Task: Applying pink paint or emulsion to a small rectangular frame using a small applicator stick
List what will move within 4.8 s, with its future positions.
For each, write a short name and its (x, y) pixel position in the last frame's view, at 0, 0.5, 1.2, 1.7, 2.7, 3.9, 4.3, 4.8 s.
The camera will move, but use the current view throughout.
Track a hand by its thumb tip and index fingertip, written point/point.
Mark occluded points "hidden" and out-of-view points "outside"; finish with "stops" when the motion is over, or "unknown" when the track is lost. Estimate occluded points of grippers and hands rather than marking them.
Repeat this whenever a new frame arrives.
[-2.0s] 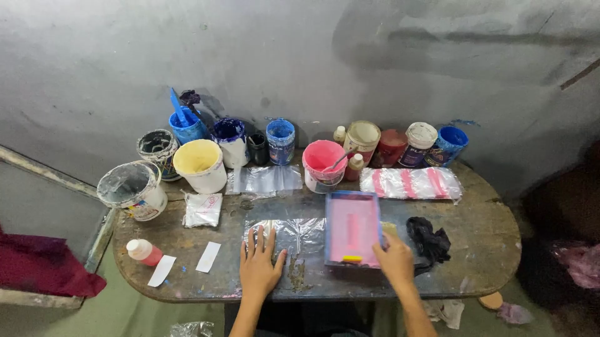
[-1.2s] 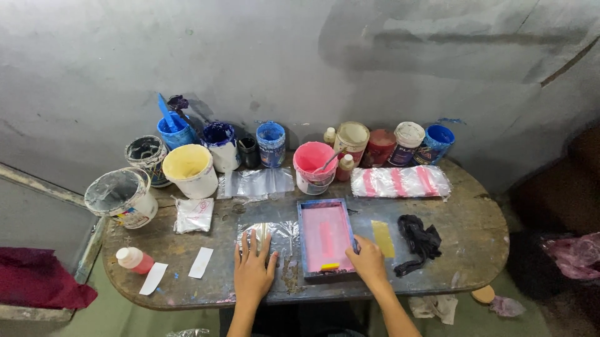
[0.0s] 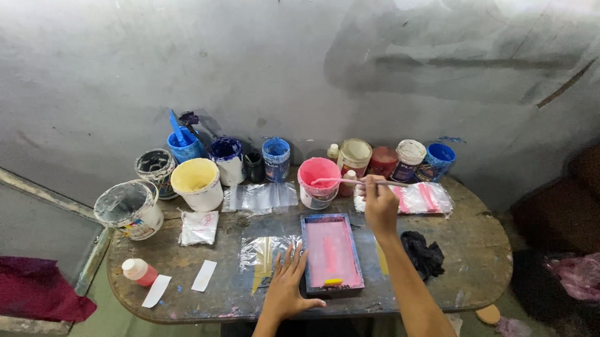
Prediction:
small yellow squeegee: (333, 282) (333, 282) (333, 282) (333, 282) (333, 243) (328, 239) stops
thin stick with pink-coated tip: (361, 182) (403, 238) (380, 252) (366, 178) (337, 186) stops
left hand: (327, 305)/(307, 249) (327, 299)/(308, 250) (326, 293)/(309, 251) stops
right hand: (370, 179)/(363, 182) (409, 239)/(398, 239) (389, 251)/(381, 255) (373, 178)/(369, 178) (335, 245)/(335, 248) (333, 243)/(331, 243) (332, 240)/(334, 242) (330, 239)/(331, 242)

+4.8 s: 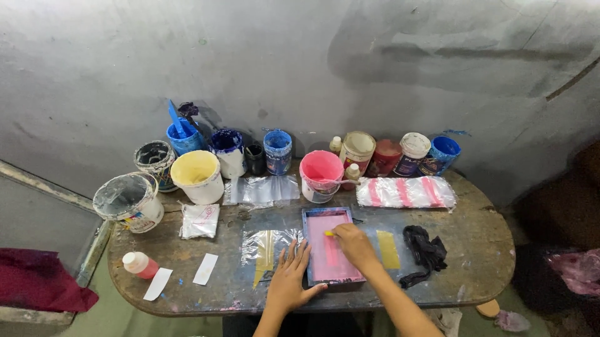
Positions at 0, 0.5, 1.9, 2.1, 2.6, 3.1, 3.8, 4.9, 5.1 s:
small yellow squeegee: (329, 233) (328, 238) (329, 231) (330, 244) (331, 229) (336, 269) (328, 240) (331, 259) (333, 263)
right hand: (331, 235)/(332, 238) (332, 240)/(332, 243) (339, 237)/(327, 230) (341, 248)/(328, 241) (335, 232)/(329, 229) (339, 272)/(336, 269) (335, 245)/(326, 241) (342, 266)/(331, 264) (349, 271)/(333, 265)

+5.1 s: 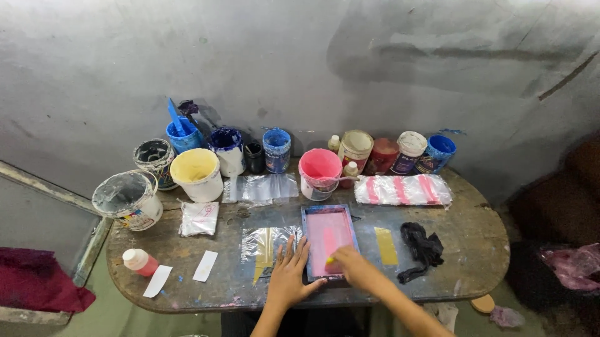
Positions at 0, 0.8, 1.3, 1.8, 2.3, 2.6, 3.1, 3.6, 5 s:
small yellow squeegee: (331, 260) (331, 265) (341, 247) (330, 254) (325, 235) (327, 245) (324, 250) (315, 258) (324, 255)
right hand: (347, 268)/(331, 262) (337, 271)/(332, 271) (346, 252)/(340, 251) (330, 257)/(329, 256) (330, 238)/(322, 238) (332, 247)/(325, 246) (323, 254)/(322, 253) (320, 264)/(316, 256) (321, 256)/(327, 260)

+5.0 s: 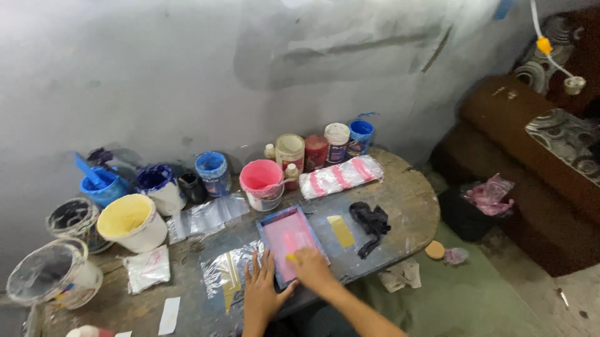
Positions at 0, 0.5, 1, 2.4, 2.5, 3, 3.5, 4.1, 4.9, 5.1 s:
small yellow squeegee: (291, 257) (283, 243) (285, 220) (300, 264) (295, 266) (281, 224) (295, 265) (288, 243) (280, 227) (287, 250)
right hand: (288, 259)/(294, 261) (281, 243)/(288, 249) (284, 223)/(286, 221) (304, 267)/(301, 269) (298, 267)/(297, 267) (283, 227)/(282, 228) (302, 267)/(293, 265) (297, 243)/(286, 243) (288, 228)/(279, 229) (294, 252)/(286, 252)

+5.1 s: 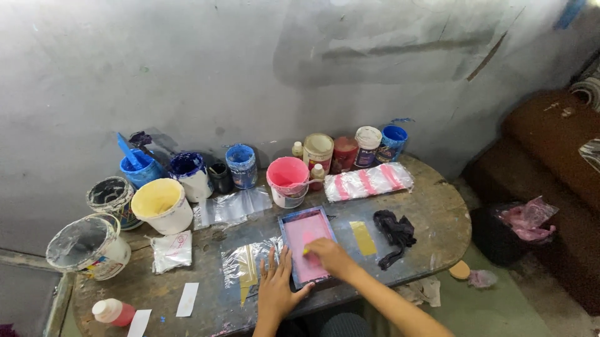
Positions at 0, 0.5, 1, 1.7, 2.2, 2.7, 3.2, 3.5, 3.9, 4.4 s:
blue screen-printing frame with pink mesh: (310, 245) (310, 245) (310, 245) (310, 245) (312, 247) (313, 246) (315, 243) (321, 242) (351, 220) (290, 249)
small yellow squeegee: (307, 252) (312, 224) (324, 258) (322, 270) (333, 276) stops
left hand: (312, 284)/(289, 249) (312, 284)/(290, 249) (312, 284)/(289, 249) (312, 285)/(291, 250) (290, 271)/(276, 250) (282, 272)/(276, 258) (283, 272)/(277, 257) (283, 272)/(277, 258) (275, 272)/(269, 254) (248, 280)/(243, 266)
right hand: (312, 254)/(304, 253) (322, 232)/(310, 227) (338, 264)/(323, 259) (322, 273)/(317, 269) (338, 253)/(343, 246) (341, 251)/(343, 250) (342, 250)/(344, 250) (348, 249)/(350, 244) (377, 236)/(379, 233) (318, 258)/(320, 261)

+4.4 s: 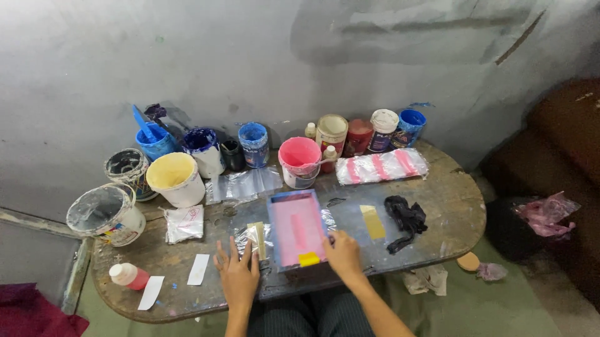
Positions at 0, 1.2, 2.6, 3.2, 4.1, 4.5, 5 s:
small yellow squeegee: (308, 258) (298, 260) (277, 232) (286, 229) (290, 249) (297, 235) (274, 235)
left hand: (255, 255)/(251, 242) (285, 274)/(260, 236) (292, 270)/(261, 235) stops
right hand: (325, 239)/(327, 242) (296, 274)/(292, 258) (275, 231)/(285, 235) (284, 231)/(297, 240) (297, 253)/(285, 246) (296, 238)/(294, 239) (272, 237)/(279, 239)

